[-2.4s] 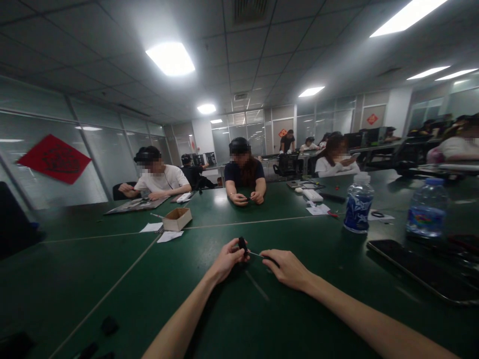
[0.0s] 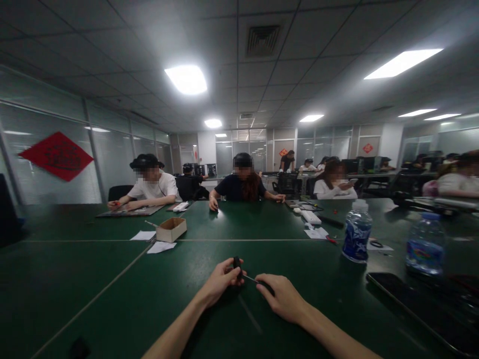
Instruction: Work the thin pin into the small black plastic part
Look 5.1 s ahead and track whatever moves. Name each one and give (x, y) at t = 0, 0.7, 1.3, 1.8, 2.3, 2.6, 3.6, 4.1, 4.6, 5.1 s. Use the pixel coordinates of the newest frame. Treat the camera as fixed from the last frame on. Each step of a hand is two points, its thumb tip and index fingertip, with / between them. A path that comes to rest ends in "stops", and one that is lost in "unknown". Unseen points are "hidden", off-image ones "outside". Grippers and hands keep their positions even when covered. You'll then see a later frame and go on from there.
left hand: (241, 267)/(243, 261) (241, 267)/(241, 267) (240, 265)/(243, 263) (240, 267)/(243, 263) (244, 271)/(245, 272) (244, 269)/(246, 272) (244, 268)/(245, 269) (240, 265)/(242, 260) (242, 268)/(245, 264) (240, 266)/(242, 261)
right hand: (258, 285)/(252, 284) (259, 284)/(253, 282) (259, 286)/(254, 282) (259, 286)/(254, 282) (263, 279)/(257, 274) (261, 283)/(256, 280) (263, 278)/(259, 276) (259, 285)/(255, 283) stops

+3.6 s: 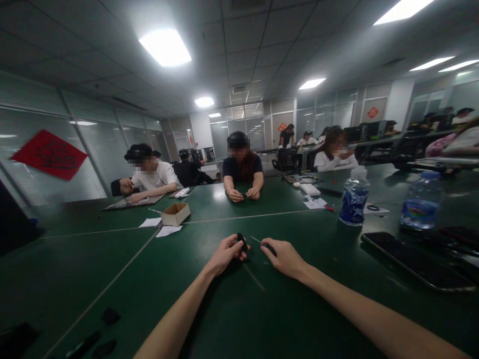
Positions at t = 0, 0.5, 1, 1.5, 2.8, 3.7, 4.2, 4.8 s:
thin metal pin tool with black handle: (264, 244) (262, 251) (261, 251) (262, 251) (265, 244) (260, 253) (261, 254) (261, 247)
left hand: (245, 241)/(246, 242) (242, 239)/(243, 235) (243, 241)/(246, 237) (241, 240)/(243, 235) (239, 239)/(243, 237) (240, 242)/(241, 233) stops
right hand: (263, 248)/(259, 246) (260, 254)/(257, 253) (260, 253)/(257, 251) (259, 255)/(256, 254) (261, 248)/(261, 247) (262, 258)/(256, 254) (261, 257)/(255, 252) (261, 252)/(255, 246)

